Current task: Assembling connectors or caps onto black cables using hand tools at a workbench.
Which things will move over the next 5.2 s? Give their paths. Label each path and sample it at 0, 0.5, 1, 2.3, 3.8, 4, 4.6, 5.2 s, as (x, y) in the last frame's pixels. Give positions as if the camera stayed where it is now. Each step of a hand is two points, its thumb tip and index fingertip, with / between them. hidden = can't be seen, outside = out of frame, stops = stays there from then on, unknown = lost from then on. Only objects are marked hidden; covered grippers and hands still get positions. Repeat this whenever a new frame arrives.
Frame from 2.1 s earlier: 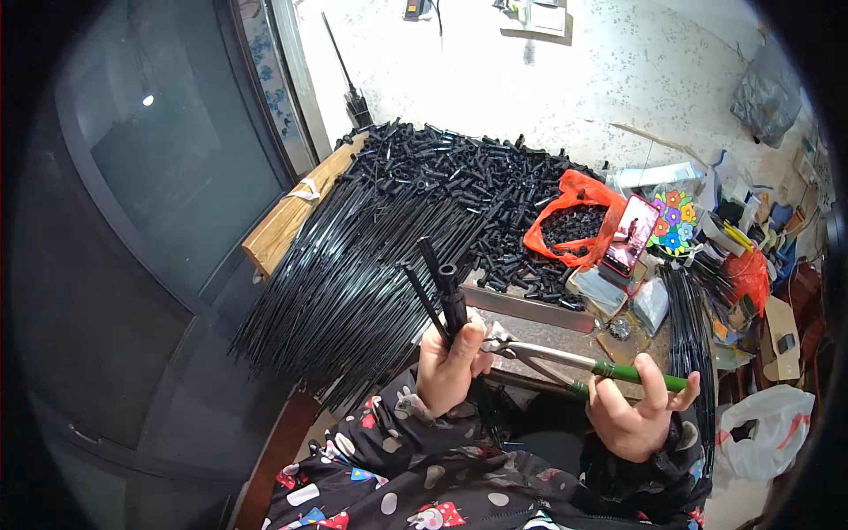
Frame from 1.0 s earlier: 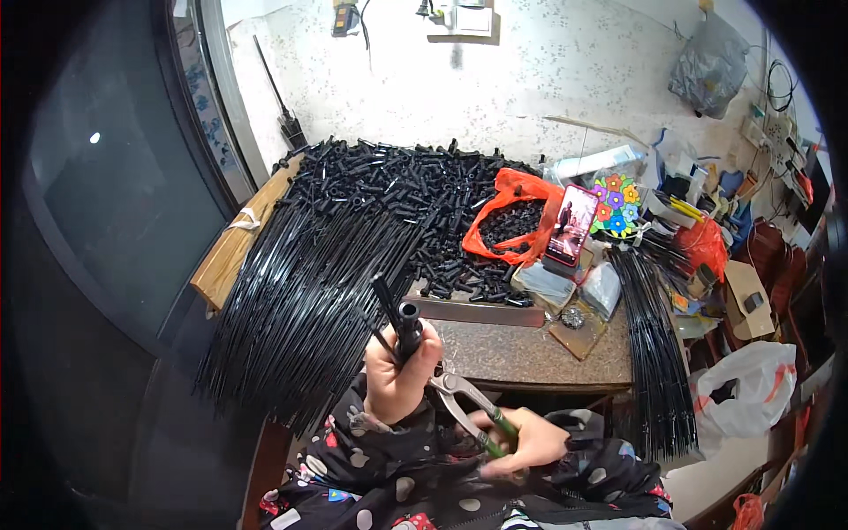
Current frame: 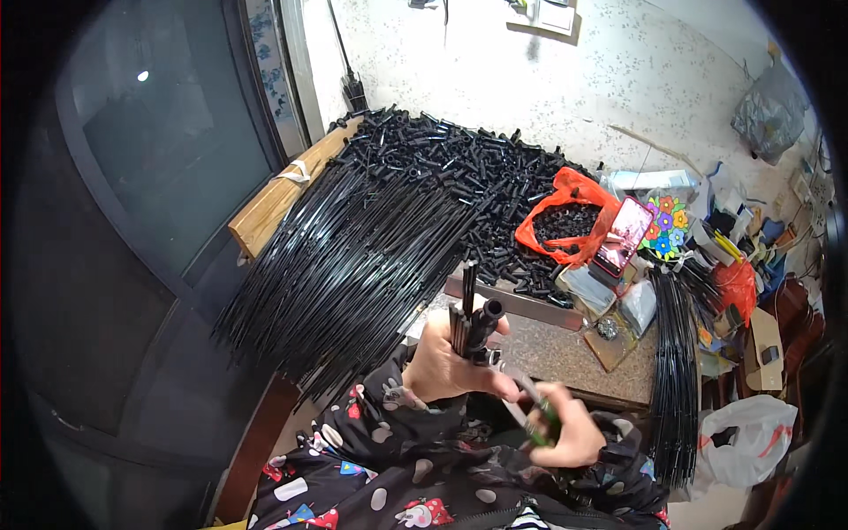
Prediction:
green-handled pincers: (525, 404) (518, 405) (524, 413) (587, 313) (599, 306) (585, 310) (605, 302) (638, 337)
bundle of black ribs with tubular connector: (473, 327) (465, 327) (470, 326) (485, 318) (479, 331) (488, 333) (498, 346) (547, 352)
left hand: (507, 409)/(500, 323) (511, 400)/(495, 322) (517, 384)/(500, 340) (531, 355)/(517, 318) (522, 363)/(513, 335) (527, 366)/(517, 339) (535, 376)/(526, 351) (580, 390)/(565, 328)
right hand: (533, 451)/(521, 432) (509, 463)/(497, 440) (529, 446)/(504, 411) (603, 336)/(605, 324) (606, 337)/(612, 323) (602, 335)/(606, 320) (612, 331)/(617, 321) (566, 364)/(583, 357)

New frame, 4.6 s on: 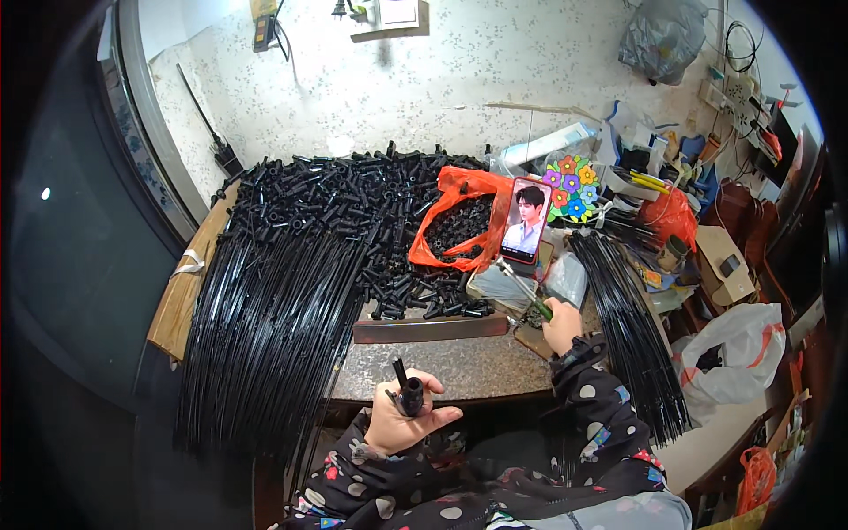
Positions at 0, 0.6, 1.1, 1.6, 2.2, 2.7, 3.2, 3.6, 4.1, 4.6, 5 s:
green-handled pincers: (527, 291) (555, 349) (551, 359) (492, 391) (462, 438) (459, 434) (464, 389) (515, 365) stops
bundle of black ribs with tubular connector: (408, 395) (457, 392) (444, 401) (342, 381) (376, 390) (353, 390) (366, 381) (270, 400) (546, 412) (472, 412) (470, 419)
left hand: (458, 413)/(440, 390) (507, 419)/(472, 357) (492, 428)/(457, 369) (422, 428)/(409, 363) (428, 407)/(411, 389) (426, 415)/(402, 393) (416, 404)/(396, 380) (302, 417)/(304, 409) (401, 408)/(425, 410) (471, 410)/(470, 400) (468, 422)/(470, 400)
right hand: (546, 316)/(548, 305) (480, 399)/(498, 386) (462, 414)/(478, 408) (484, 442)/(481, 434) (486, 476)/(460, 453) (476, 465)/(453, 431) (487, 429)/(479, 402) (522, 385)/(537, 368) (697, 376)/(680, 342) (497, 405)/(495, 395) (498, 383)/(496, 380)

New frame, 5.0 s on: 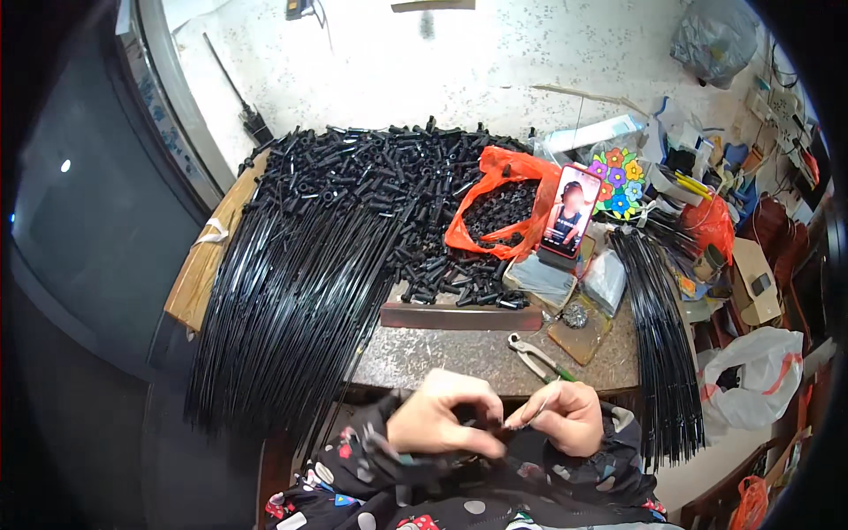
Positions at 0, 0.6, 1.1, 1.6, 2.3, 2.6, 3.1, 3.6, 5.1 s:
bundle of black ribs with tubular connector: (501, 427) (530, 367) (528, 380) (526, 394) (517, 423) (489, 420) (478, 444) (499, 425) (467, 470)
small black plastic cap: hidden hidden hidden hidden hidden (504, 362) (482, 417) (509, 404) (474, 436)
left hand: (499, 430)/(504, 406) (467, 270)/(467, 268) (453, 266)/(452, 263) (460, 280)/(459, 275) (466, 264)/(468, 252) (490, 360)/(505, 336) (467, 419)/(483, 404) (488, 417)/(495, 405) (461, 440)/(491, 432)
right hand: (535, 391)/(533, 386) (556, 345)/(551, 341) (561, 351)/(551, 347) (567, 366)/(559, 365) (531, 407)/(526, 400) (523, 401)/(520, 393) (496, 425)/(504, 414) (516, 417)/(505, 395) (480, 452)/(514, 392)

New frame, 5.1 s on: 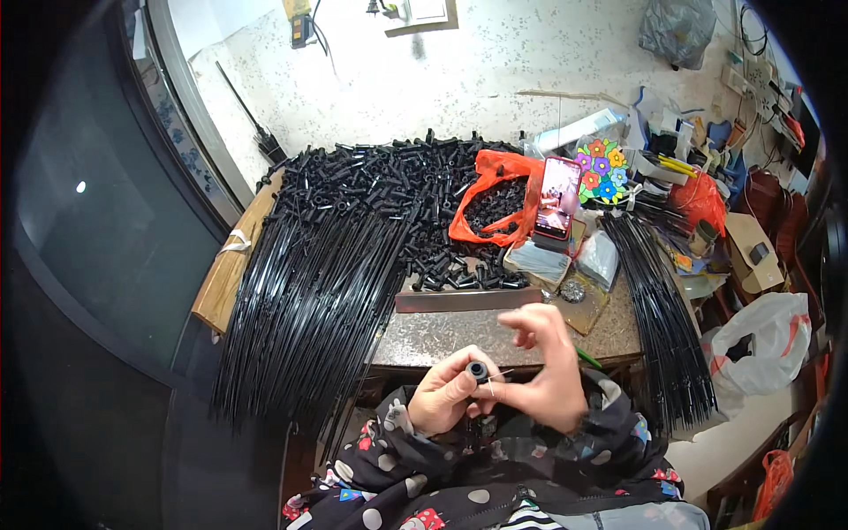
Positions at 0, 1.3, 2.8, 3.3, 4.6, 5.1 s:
green-handled pincers: (563, 344) (500, 357) (508, 370) (511, 361) (545, 293) (576, 264)
bundle of black ribs with tubular connector: (474, 404) (422, 359) (427, 354) (436, 354) (455, 346) (466, 356)
small black plastic cap: (477, 371) (423, 339) (425, 340) (434, 339) (456, 338) (466, 349)
left hand: (465, 370)/(493, 371) (408, 316)/(444, 303) (487, 379)/(462, 321) (489, 374)/(471, 323) (502, 346)/(480, 309) (509, 362)/(499, 325)
right hand: (484, 383)/(505, 323) (546, 384)/(546, 378) (529, 403)/(526, 375) (530, 389)/(531, 357) (571, 304)/(568, 292) (580, 293)/(584, 282)

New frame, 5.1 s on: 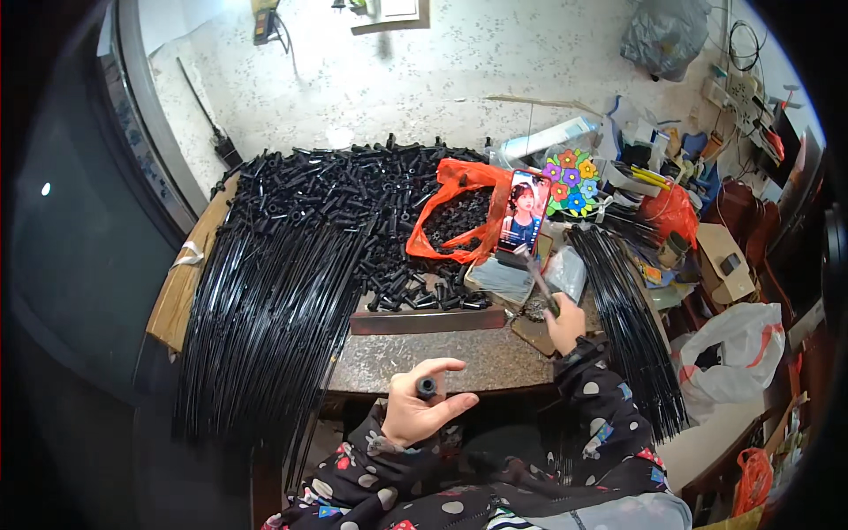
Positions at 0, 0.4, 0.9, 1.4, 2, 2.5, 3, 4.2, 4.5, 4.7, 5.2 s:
green-handled pincers: (543, 285) (565, 363) (548, 386) (493, 385) (474, 425) (456, 436) (481, 364) (476, 371) stops
bundle of black ribs with tubular connector: (425, 395) (466, 413) (459, 426) (380, 397) (403, 396) (386, 408) (369, 418) hidden hidden hidden hidden
small black plastic cap: (425, 387) (467, 400) (459, 414) (377, 384) (400, 384) (381, 397) (369, 409) hidden hidden hidden hidden
bunch of loose thin black ribs: hidden hidden hidden hidden hidden hidden hidden hidden (214, 321) (205, 317) (190, 291)
left hand: (472, 400)/(460, 361) (512, 416)/(492, 359) (505, 431)/(478, 370) (438, 410)/(417, 344) (441, 388)/(430, 364) (434, 396)/(414, 361) (398, 410)/(414, 377) (245, 336)/(245, 337) (220, 331)/(222, 333) (215, 328)/(214, 330) (200, 300)/(191, 303)
right hand: (546, 313)/(551, 302) (486, 411)/(501, 394) (479, 434)/(492, 413) (500, 443)/(488, 425) (493, 462)/(475, 438) (469, 466)/(447, 426) (490, 377)/(506, 363) (652, 320)/(660, 314) (647, 319)/(654, 310) (621, 318)/(625, 309) (494, 375)/(490, 359)

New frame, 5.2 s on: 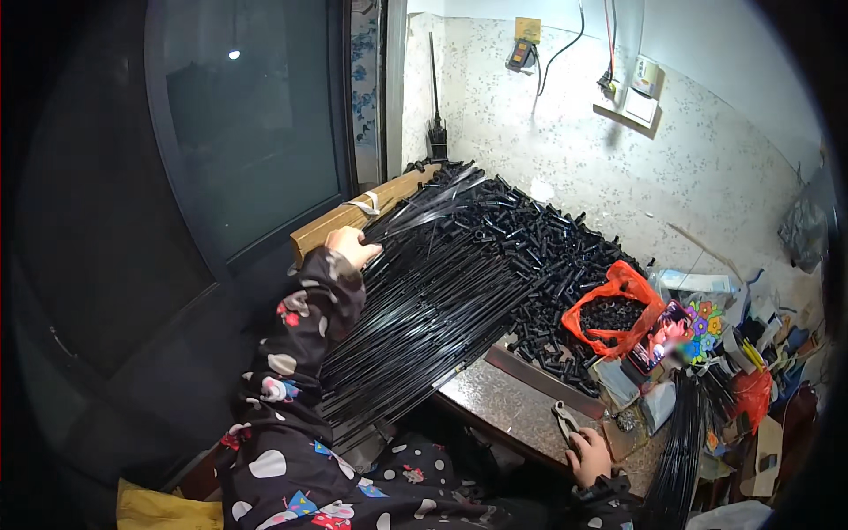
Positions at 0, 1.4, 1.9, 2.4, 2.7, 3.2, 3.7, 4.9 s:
bunch of loose thin black ribs: (371, 235) (591, 341) (609, 363) (555, 422) (547, 423) (543, 416) (544, 416) (564, 389)
left hand: (376, 248)/(364, 245) (597, 387)/(604, 385) (578, 428)/(586, 421) (535, 448)/(549, 428) (524, 460)/(554, 443) (518, 467)/(543, 459) (538, 461)/(550, 453) (579, 410)/(589, 403)
right hand: (568, 453)/(574, 439) (549, 452)/(544, 434) (609, 360)/(567, 361) (643, 382)/(588, 375) (618, 411)/(581, 407) (580, 394)/(567, 392) (561, 451)/(564, 421) (611, 398)/(611, 385)

